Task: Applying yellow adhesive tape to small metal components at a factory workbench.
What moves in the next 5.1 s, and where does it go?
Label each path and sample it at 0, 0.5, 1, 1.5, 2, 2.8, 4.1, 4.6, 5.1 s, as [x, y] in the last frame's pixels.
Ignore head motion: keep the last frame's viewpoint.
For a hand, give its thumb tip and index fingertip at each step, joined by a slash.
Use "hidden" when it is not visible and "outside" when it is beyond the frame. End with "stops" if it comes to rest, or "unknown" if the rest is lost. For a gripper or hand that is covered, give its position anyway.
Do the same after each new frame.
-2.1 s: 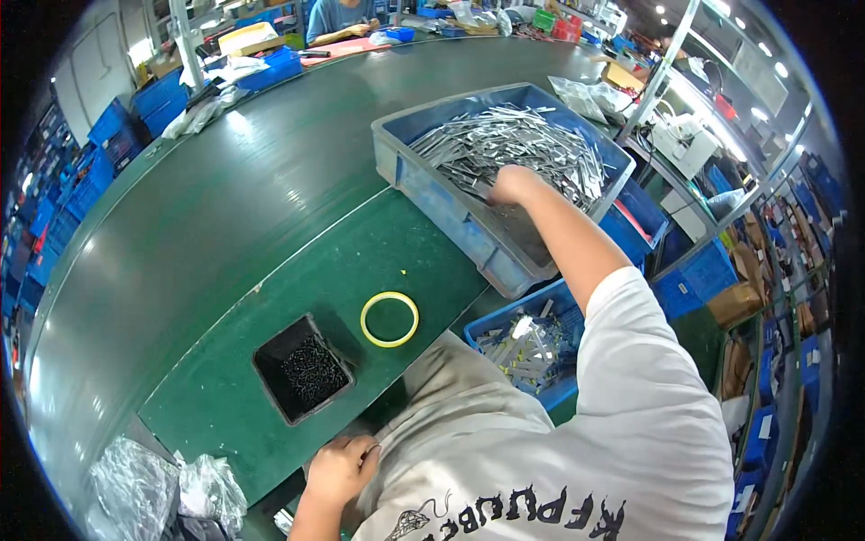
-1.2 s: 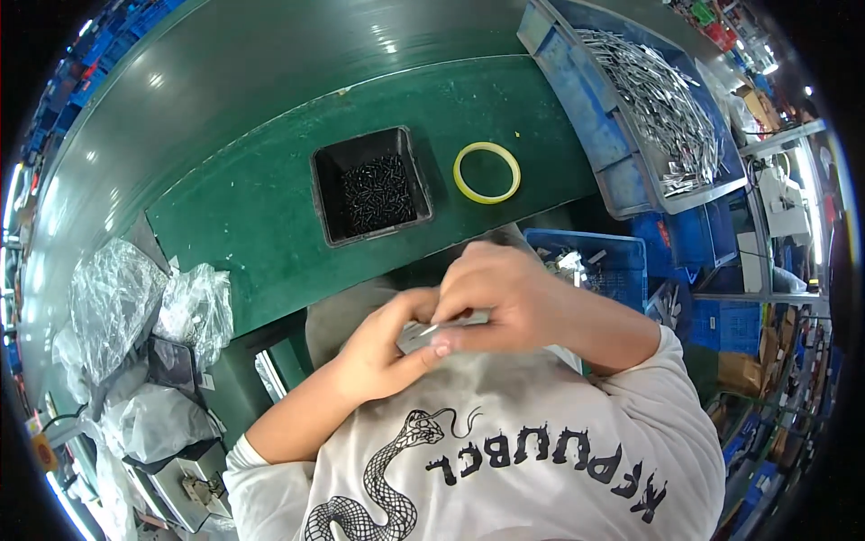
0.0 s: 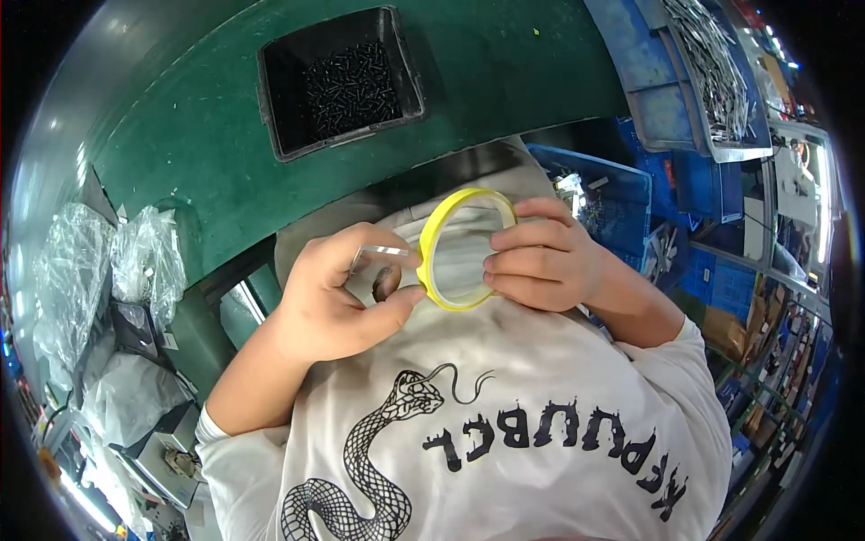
yellow tape roll: [468, 249] [465, 246] [471, 242] [464, 232] [464, 240] [466, 231] [444, 232] [435, 224] [449, 226]
flat silver metal strip: [383, 257] [386, 265] [388, 266] [392, 277] [404, 300] [378, 280] [380, 260] [391, 283] [359, 283]
left hand: [412, 294]/[410, 265] [406, 286]/[410, 267] [410, 288]/[414, 264] [393, 271]/[402, 239] [400, 275]/[398, 257] [402, 264]/[401, 248] [436, 289]/[392, 289] [431, 293]/[409, 274] [417, 282]/[392, 267]
right hand: [500, 275]/[495, 280] [500, 276]/[493, 280] [502, 274]/[497, 277] [498, 270]/[490, 272] [497, 272]/[491, 280] [495, 273]/[489, 275] [476, 279]/[477, 271] [443, 296]/[446, 274] [444, 298]/[451, 273]

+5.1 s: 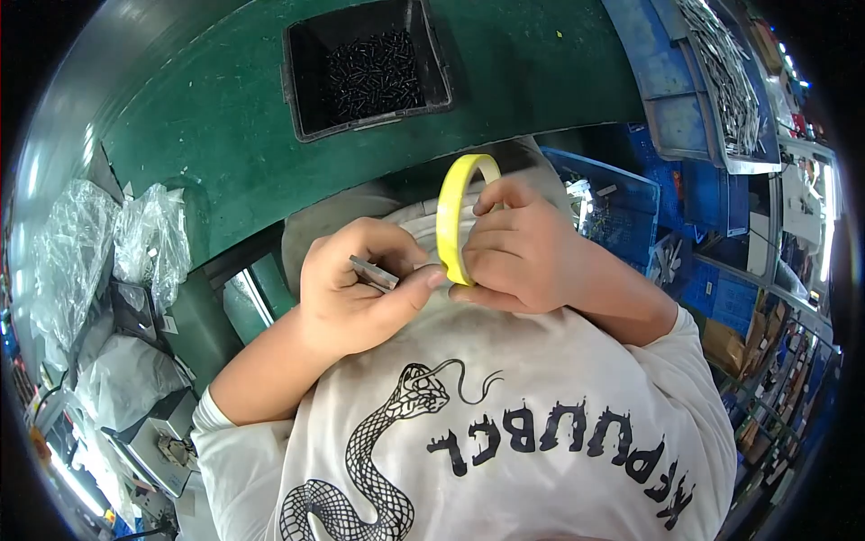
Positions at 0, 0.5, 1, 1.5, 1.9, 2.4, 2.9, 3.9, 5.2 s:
yellow tape roll: [469, 219] [468, 216] [469, 217] [468, 215] [474, 222] [475, 208] [471, 215] [472, 211] [462, 199]
flat silver metal strip: [374, 273] [375, 266] [372, 277] [367, 281] [367, 280] [394, 302] [361, 278] [396, 288] [411, 266]
left hand: [433, 275]/[409, 258] [435, 266]/[411, 241] [428, 266]/[414, 252] [426, 264]/[414, 247] [428, 264]/[416, 250] [443, 279]/[436, 266] [424, 261]/[409, 241] [410, 253]/[416, 225] [414, 274]/[412, 249]
right hand: [457, 293]/[466, 268] [456, 291]/[464, 261] [456, 290]/[460, 260] [455, 287]/[453, 257] [453, 285]/[454, 259] [449, 279]/[452, 251] [453, 285]/[451, 255] [460, 274]/[459, 249] [452, 250]/[429, 230]

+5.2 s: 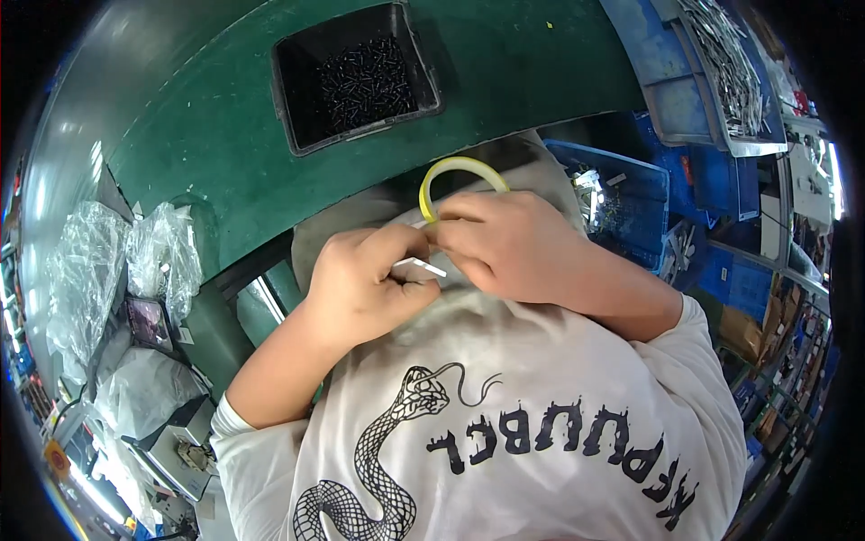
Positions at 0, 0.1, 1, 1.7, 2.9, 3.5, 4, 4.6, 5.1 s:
yellow tape roll: [465, 200] [455, 206] [477, 216] [476, 217] [481, 199] [487, 197] [492, 196] stops
flat silver metal strip: [418, 269] [429, 267] [411, 229] [408, 239] [394, 222] [397, 224] [400, 246] [390, 256] [389, 246]
left hand: [421, 277]/[418, 253] [427, 277]/[426, 246] [422, 234]/[420, 229] [424, 245]/[424, 224] [405, 217]/[396, 181] [402, 212]/[405, 186] [398, 209]/[412, 189] [420, 227]/[399, 181] [423, 232]/[398, 177]
right hand: [458, 251]/[434, 232] [462, 248]/[438, 234] [445, 223]/[444, 219] [446, 224]/[447, 219] [473, 241]/[432, 204] [475, 235]/[429, 198] [482, 230]/[438, 195] stops

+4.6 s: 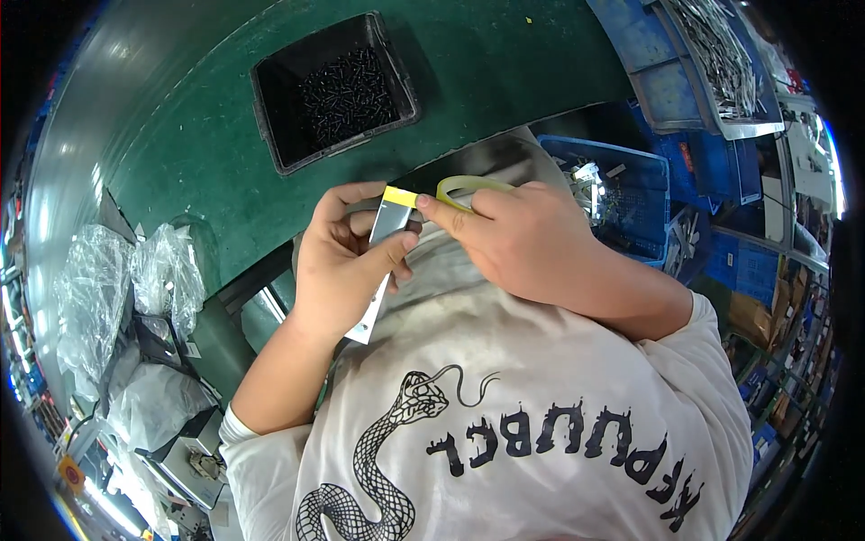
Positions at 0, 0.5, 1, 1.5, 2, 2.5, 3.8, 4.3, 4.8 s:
yellow tape roll: [477, 196] [477, 195] [469, 192] [470, 192] [466, 199] [471, 48] [465, 46] [485, 67] [485, 67]
flat silver metal strip: [380, 264] [379, 254] [380, 231] [385, 247] [384, 278] [405, 165] [369, 137] [344, 196] [546, 222]
left hand: [407, 234]/[384, 190] [411, 238]/[383, 186] [383, 220]/[385, 197] [376, 220]/[394, 204] [385, 216]/[396, 220] [361, 71]/[372, 100] [320, 54]/[338, 73] [322, 195]/[373, 185] [558, 254]/[568, 201]
right hand: [469, 234]/[427, 201] [466, 234]/[427, 200] [465, 237]/[421, 200] [467, 238]/[422, 200] [469, 248]/[421, 219] [465, 99]/[418, 76] [456, 75]/[426, 54] [487, 209]/[464, 161] [511, 248]/[498, 228]

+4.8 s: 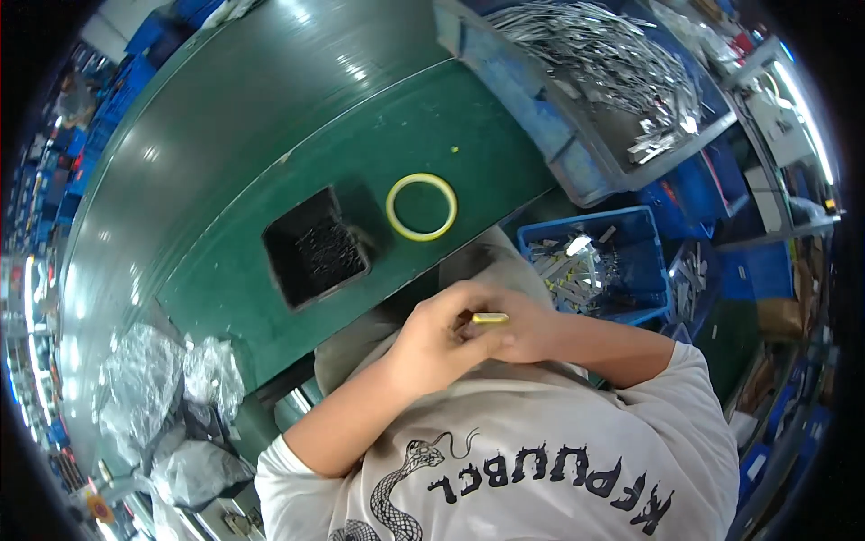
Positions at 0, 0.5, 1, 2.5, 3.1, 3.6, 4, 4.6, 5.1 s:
yellow tape roll: [422, 207] [422, 207] [422, 207] [422, 207] [421, 217] [398, 317] [389, 330] [389, 330] [389, 322]
flat silver metal strip: hidden hidden hidden [366, 347] [355, 326] [327, 365] [331, 376] [334, 376] [340, 375]
left hand: [494, 344]/[494, 301] [377, 354]/[371, 337] [394, 362]/[384, 347] [386, 355]/[386, 346] [356, 329]/[369, 324] [369, 358]/[356, 355] [371, 370]/[350, 355] [370, 370]/[357, 363] [361, 357]/[347, 345]
right hand: [471, 344]/[460, 331] [685, 189]/[688, 186] [560, 122]/[571, 114] [387, 341]/[372, 323] [431, 251]/[430, 246] [418, 361]/[413, 352] [422, 366]/[407, 361] [422, 366]/[408, 361] [421, 360]/[406, 353]

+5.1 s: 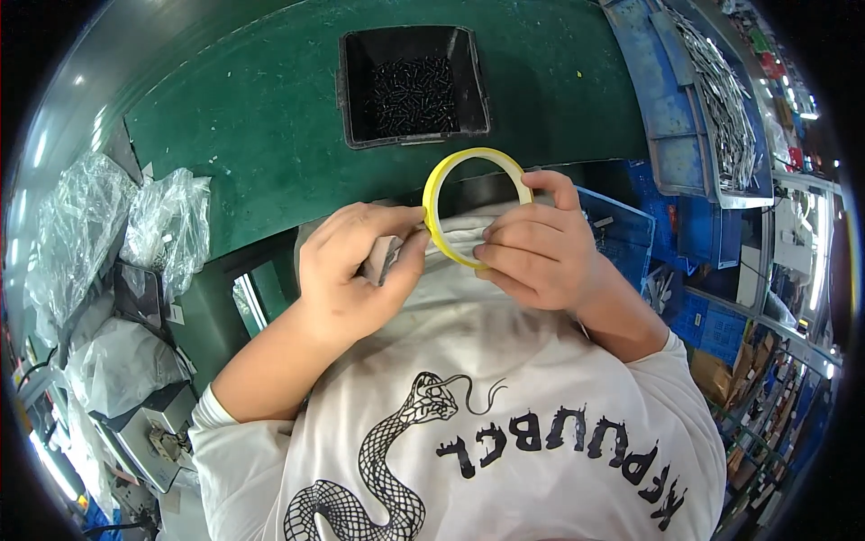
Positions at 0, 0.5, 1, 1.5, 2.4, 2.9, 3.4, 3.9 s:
flat silver metal strip: [383, 257] [398, 257] [388, 250] [378, 242] [376, 249] [374, 250] [407, 271] [369, 250]
left hand: [417, 240]/[416, 218] [415, 241]/[414, 222] [413, 244]/[411, 226] [410, 239]/[408, 224] [412, 244]/[410, 228] [411, 246]/[408, 233] [421, 266]/[426, 251] [415, 244]/[413, 225]

